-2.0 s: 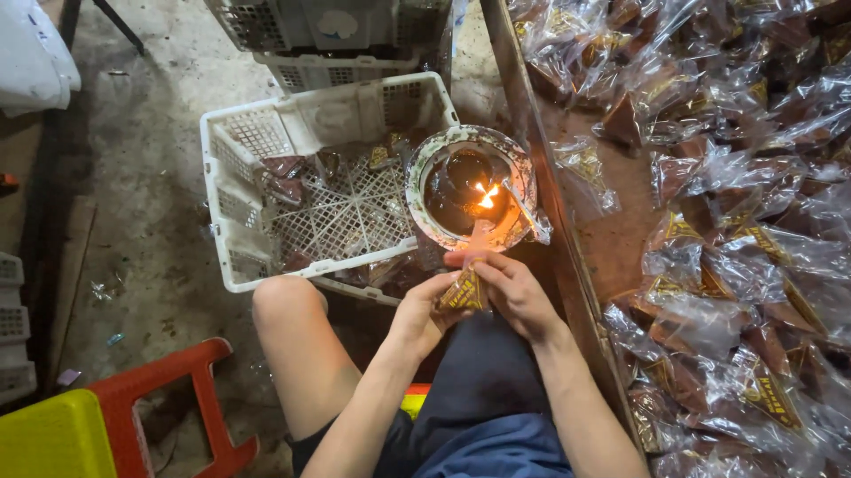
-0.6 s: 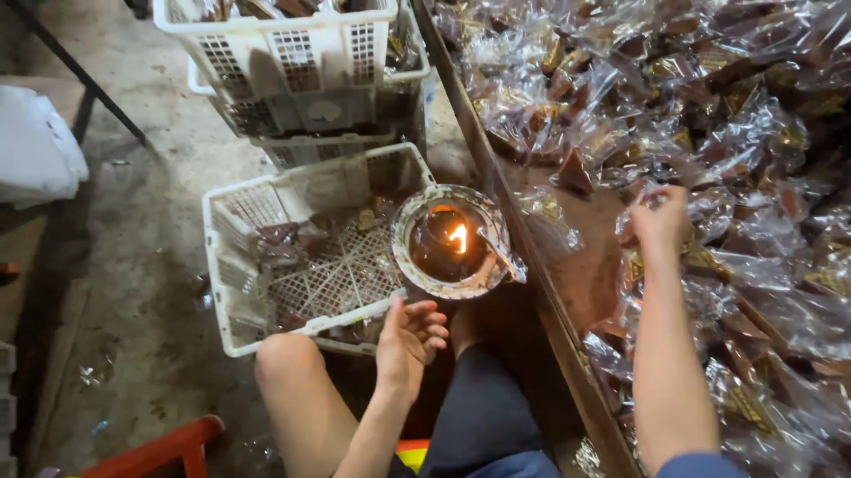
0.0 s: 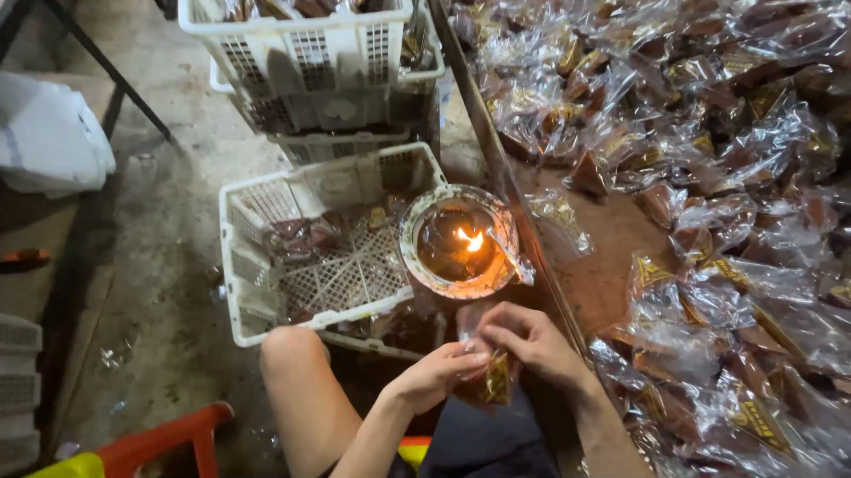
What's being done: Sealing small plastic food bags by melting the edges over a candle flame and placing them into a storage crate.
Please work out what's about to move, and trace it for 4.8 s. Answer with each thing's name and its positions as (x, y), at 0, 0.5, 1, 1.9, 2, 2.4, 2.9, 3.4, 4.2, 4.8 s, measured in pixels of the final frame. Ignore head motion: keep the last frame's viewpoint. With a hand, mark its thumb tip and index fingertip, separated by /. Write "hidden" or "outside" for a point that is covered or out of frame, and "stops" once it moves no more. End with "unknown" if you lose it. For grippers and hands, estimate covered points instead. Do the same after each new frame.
brown food packet in clear bag: (488, 372) (478, 369) (459, 325) (420, 316) (374, 296) (281, 285) stops
brown food packet in clear bag: (652, 281) (652, 281) (652, 281) (652, 281) (652, 281) (638, 278) (488, 337) (494, 352) (477, 344) (459, 325)
left hand: (487, 358)/(477, 365) (493, 372)/(494, 368) (452, 314)/(457, 312) (406, 309)/(429, 310) (366, 309)/(397, 300) (431, 309)/(460, 312) (480, 330)/(461, 345) (490, 338)/(504, 352) (487, 361)/(485, 351) (451, 310)/(456, 308)
right hand: (484, 332)/(482, 335) (500, 357)/(482, 347) (475, 320)/(465, 302) (498, 291)/(500, 272) (558, 287)/(562, 268) (647, 284)/(638, 272) (497, 334)/(498, 332) (519, 302)/(508, 315) (501, 329)/(513, 330) (486, 318)/(480, 306)

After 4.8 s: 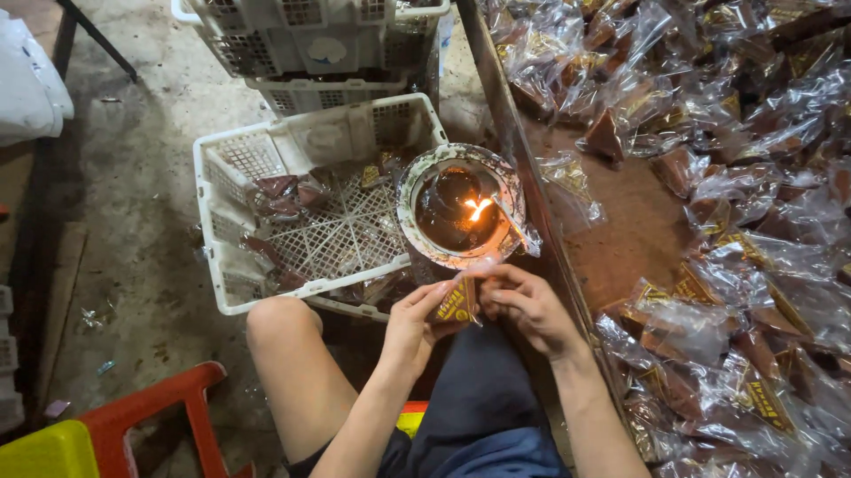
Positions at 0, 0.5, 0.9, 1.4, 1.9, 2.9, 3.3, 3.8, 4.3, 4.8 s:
brown food packet in clear bag: (459, 300) (465, 278) (401, 271) (314, 193) stops
brown food packet in clear bag: (725, 199) (725, 199) (725, 199) (684, 218) (471, 298) (479, 294) (481, 316) (510, 431) (479, 334) (471, 293)
left hand: (451, 283)/(455, 280) (450, 289)/(463, 288) (376, 268)/(417, 260) (413, 277)/(462, 289) (473, 297)/(461, 281) (476, 299)/(446, 252) (474, 310)/(450, 261) (406, 273)/(478, 271) (485, 338)/(486, 327) (461, 291)/(459, 277)
right hand: (488, 294)/(482, 280) (474, 235)/(465, 254) (522, 240)/(527, 231) (666, 225)/(679, 219) (509, 295)/(528, 262) (515, 276)/(511, 273) (513, 283)/(505, 299) (504, 353)/(482, 367) (514, 315)/(500, 283) (494, 277)/(507, 274)

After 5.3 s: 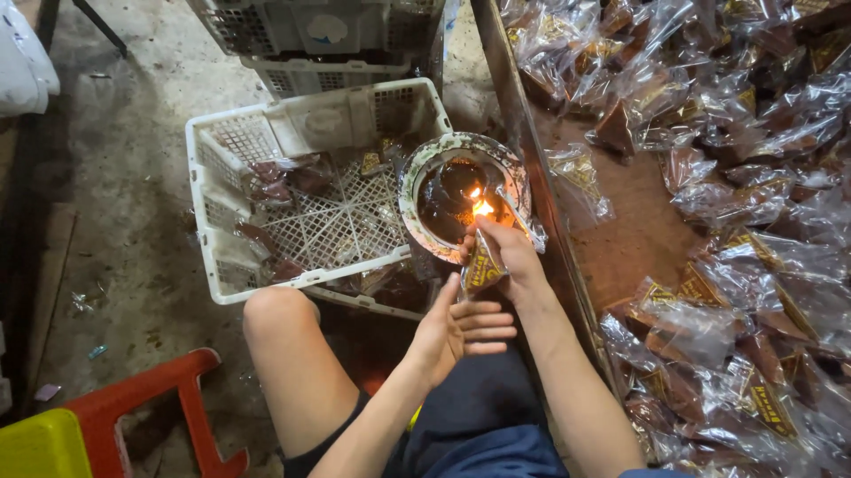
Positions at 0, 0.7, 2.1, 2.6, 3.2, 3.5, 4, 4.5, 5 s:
brown food packet in clear bag: (483, 263) (350, 227) hidden hidden hidden hidden hidden hidden hidden
brown food packet in clear bag: (613, 129) (613, 129) (496, 344) (503, 343) (469, 317) (478, 293) (490, 314) (497, 260) (419, 267)
left hand: (454, 273)/(500, 308) (376, 266)/(426, 261) (480, 291)/(501, 294) (506, 343)/(516, 338) (482, 311)/(473, 306) (463, 279)/(460, 272) (474, 280)/(492, 265) (487, 290)/(519, 317) (398, 264)/(415, 249)
right hand: (478, 216)/(467, 231) (636, 166)/(635, 156) (488, 295)/(492, 291) (506, 264)/(508, 271) (500, 293)/(485, 285) (504, 277)/(513, 270) (469, 291)/(473, 310) (488, 233)/(482, 251) (542, 216)/(535, 203)

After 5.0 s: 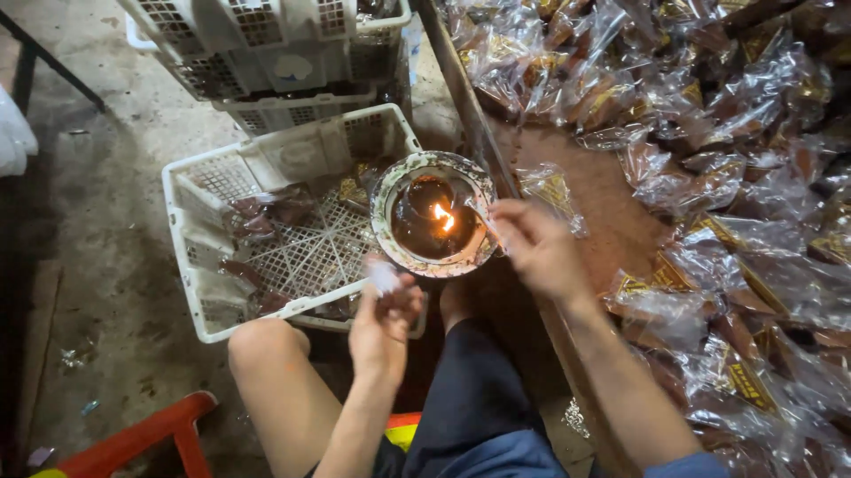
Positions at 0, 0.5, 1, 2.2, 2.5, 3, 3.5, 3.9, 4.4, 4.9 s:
brown food packet in clear bag: (644, 165) (604, 195) (473, 294) (490, 335) (459, 315) (442, 307) (454, 318) (466, 265) (419, 299) hidden
brown food packet in clear bag: hidden hidden (664, 198) (664, 198) (664, 198) (664, 198) (664, 198) (664, 198) (664, 198) (639, 199)
left hand: (371, 285)/(388, 269) (382, 284)/(420, 292) (469, 312)/(469, 297) (494, 341)/(497, 340) (457, 318)/(461, 315) (434, 292)/(432, 285) (449, 293)/(465, 279) (428, 290)/(469, 314) (407, 292)/(423, 287) (393, 290)/(438, 295)
right hand: (498, 225)/(490, 213) (582, 201)/(603, 187) (471, 313)/(494, 277) (494, 271)/(495, 288) (501, 298)/(498, 297) (486, 295)/(481, 274) (449, 307)/(446, 318) (452, 236)/(453, 251) (475, 261)/(480, 231) (654, 193)/(655, 192)

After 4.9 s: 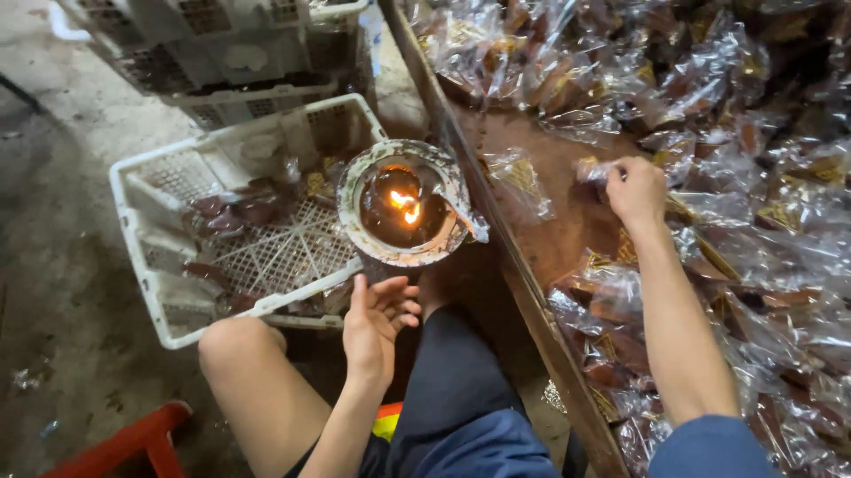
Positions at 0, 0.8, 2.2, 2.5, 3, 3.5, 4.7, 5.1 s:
brown food packet in clear bag: (597, 174) (424, 285) (412, 279) (414, 293) (441, 342) (433, 315) (427, 310) (444, 249)
left hand: (358, 278)/(404, 280) (413, 280)/(417, 289) (406, 276)/(399, 265) (408, 275)/(413, 281) (452, 334)/(457, 333) (439, 326)/(441, 311) (391, 267)/(415, 262) (436, 284)/(470, 295)
right hand: (611, 167)/(612, 167) (439, 282)/(439, 241) (444, 264)/(456, 247) (429, 288)/(428, 276) (437, 285)/(419, 293) (451, 303)/(426, 285) (412, 300)/(422, 323) (425, 217)/(422, 241)

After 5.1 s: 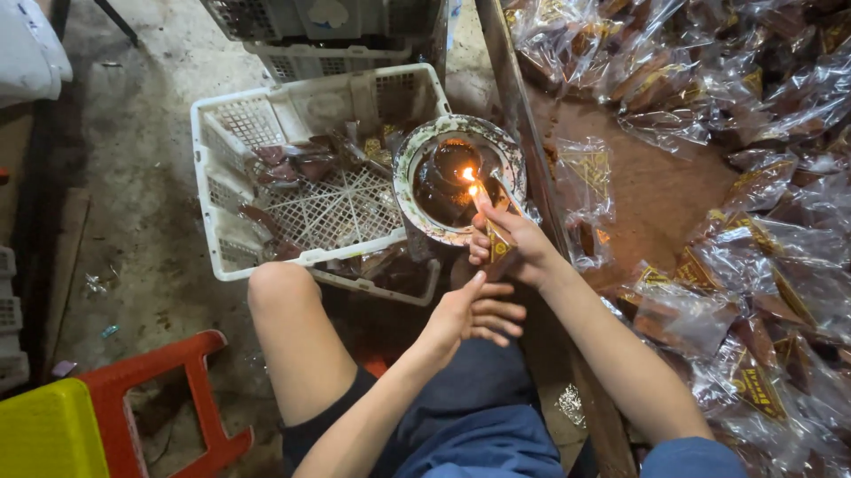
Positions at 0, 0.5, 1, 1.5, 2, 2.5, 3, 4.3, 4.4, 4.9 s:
brown food packet in clear bag: (496, 239) (396, 237) (322, 189) stops
brown food packet in clear bag: (590, 244) (567, 260) (541, 277) (488, 316) (477, 320) (474, 313) (489, 336) (475, 294) (482, 287) (487, 238)
left hand: (482, 272)/(513, 290) (379, 239)/(411, 230) (530, 336)/(497, 241) (505, 324)/(506, 303) (484, 303)/(483, 292) (484, 285)/(475, 280) (498, 331)/(508, 342) (473, 272)/(480, 277) (465, 266)/(477, 269) (434, 250)/(460, 259)
right hand: (483, 203)/(476, 227) (532, 229)/(538, 208) (536, 279)/(534, 221) (495, 294)/(500, 293) (495, 272)/(497, 283) (489, 277)/(489, 287) (514, 296)/(478, 293) (484, 256)/(466, 259) (488, 254)/(472, 264) (481, 217)/(473, 231)

